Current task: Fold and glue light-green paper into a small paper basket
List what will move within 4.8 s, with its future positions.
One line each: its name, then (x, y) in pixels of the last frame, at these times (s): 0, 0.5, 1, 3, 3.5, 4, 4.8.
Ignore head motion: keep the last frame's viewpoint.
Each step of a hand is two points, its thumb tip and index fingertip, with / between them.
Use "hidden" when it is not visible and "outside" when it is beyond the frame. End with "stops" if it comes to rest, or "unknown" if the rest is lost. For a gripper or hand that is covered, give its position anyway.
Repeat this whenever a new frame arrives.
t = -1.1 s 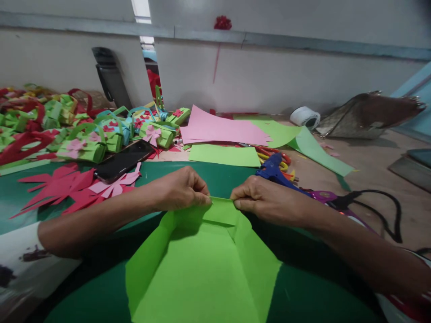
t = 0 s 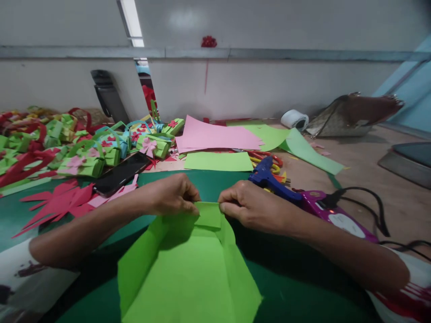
light-green folded paper basket: (192, 267) (176, 235) (176, 227) (204, 194) (204, 191) (205, 198) (208, 200)
left hand: (199, 213)/(198, 217) (188, 193)/(201, 200) (204, 203)/(224, 209) unknown
right hand: (225, 207)/(239, 217) (221, 195)/(218, 205) (227, 211)/(216, 222) (229, 228)/(224, 245) (229, 229)/(213, 242) (229, 236)/(222, 239) (237, 235)/(225, 244)

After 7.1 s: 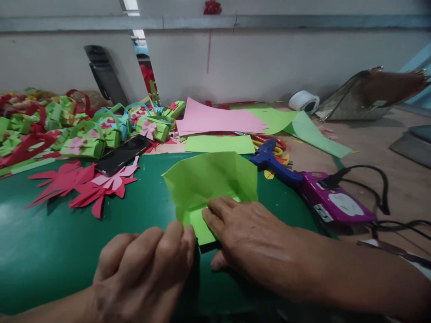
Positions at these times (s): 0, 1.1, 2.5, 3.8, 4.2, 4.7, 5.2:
light-green folded paper basket: (210, 190) (221, 188) (222, 189) (228, 194) (219, 194) (223, 192) (216, 206)
left hand: (181, 259)/(193, 236) (172, 249)/(182, 252) (171, 252)/(181, 257) (161, 264)/(171, 264) (183, 280)/(199, 265) (208, 269)/(198, 246) (205, 260)/(197, 243)
right hand: (209, 259)/(210, 227) (211, 223)/(204, 224) (215, 228)/(207, 228) (214, 244)/(212, 245) (217, 248)/(199, 229) (224, 238)/(210, 233) (238, 216)/(221, 212)

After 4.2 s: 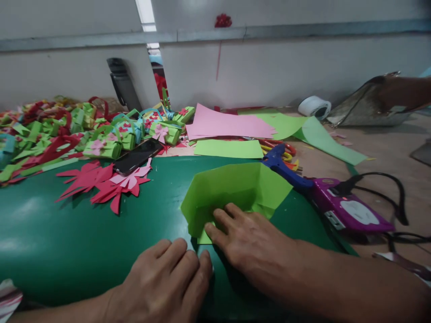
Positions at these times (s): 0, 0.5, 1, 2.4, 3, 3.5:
light-green folded paper basket: (228, 197) (231, 195) (224, 208) (223, 182) (220, 184) (223, 177)
left hand: (196, 274)/(209, 263) (216, 269)/(207, 246) (214, 259)/(206, 243) (210, 182)/(210, 173) (211, 173)/(208, 182) (212, 158)/(216, 162)
right hand: (225, 249)/(208, 230) (232, 240)/(218, 235) (248, 216)/(232, 212) (239, 169)/(226, 171) (236, 169)/(224, 170) (241, 164)/(231, 159)

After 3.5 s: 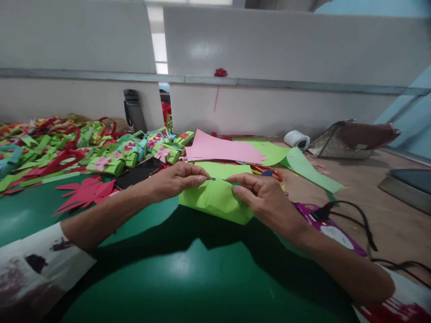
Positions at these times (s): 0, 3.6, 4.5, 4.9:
light-green folded paper basket: (217, 197) (214, 213) (219, 217) (216, 213)
left hand: (208, 180)/(211, 184) (181, 267)/(188, 265) unknown
right hand: (232, 187)/(224, 182) (218, 243)/(221, 266) (228, 245)/(224, 259) (233, 245)/(227, 257)

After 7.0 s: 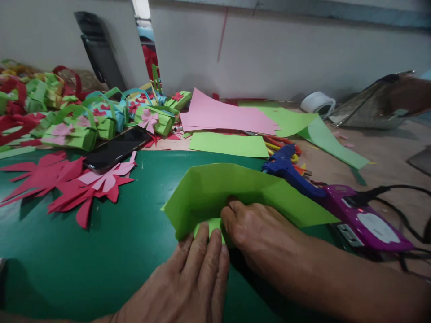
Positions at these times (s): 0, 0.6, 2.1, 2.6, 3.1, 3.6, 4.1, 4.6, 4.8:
light-green folded paper basket: (230, 193) (230, 192) (225, 209) (224, 204) (223, 205) (225, 205) (222, 213) (224, 209) (227, 208)
left hand: (213, 287)/(226, 254) (213, 282)/(227, 252) (227, 288)/(228, 253) outside/(223, 270) outside/(194, 263) outside/(202, 261) outside/(196, 260) outside/(193, 270) outside/(199, 270)
right hand: (240, 235)/(230, 240) (239, 232)/(228, 238) outside/(247, 253) (241, 316)/(233, 255) outside/(234, 264) (211, 312)/(210, 255) (261, 289)/(249, 248) (275, 301)/(259, 250) (266, 294)/(257, 250)

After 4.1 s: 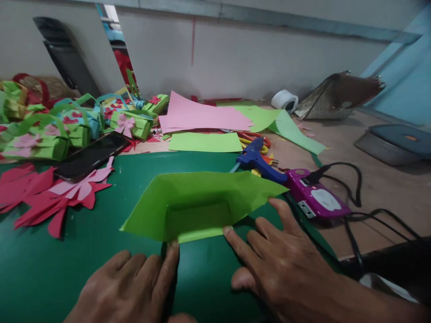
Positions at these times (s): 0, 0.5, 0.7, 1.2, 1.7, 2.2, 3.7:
light-green folded paper basket: (199, 205) (200, 200) (202, 198) (200, 196) (202, 197) (202, 194) (192, 163)
left hand: outside/(177, 250) outside/(173, 258) (197, 302)/(178, 257) (205, 299)/(197, 248) (180, 303)/(175, 251) (174, 290)/(175, 256) (193, 190)/(191, 172)
right hand: (233, 264)/(224, 232) (241, 270)/(233, 232) (233, 265)/(230, 232) (230, 265)/(215, 239) (247, 261)/(234, 232) (242, 271)/(214, 241) (196, 183)/(188, 175)

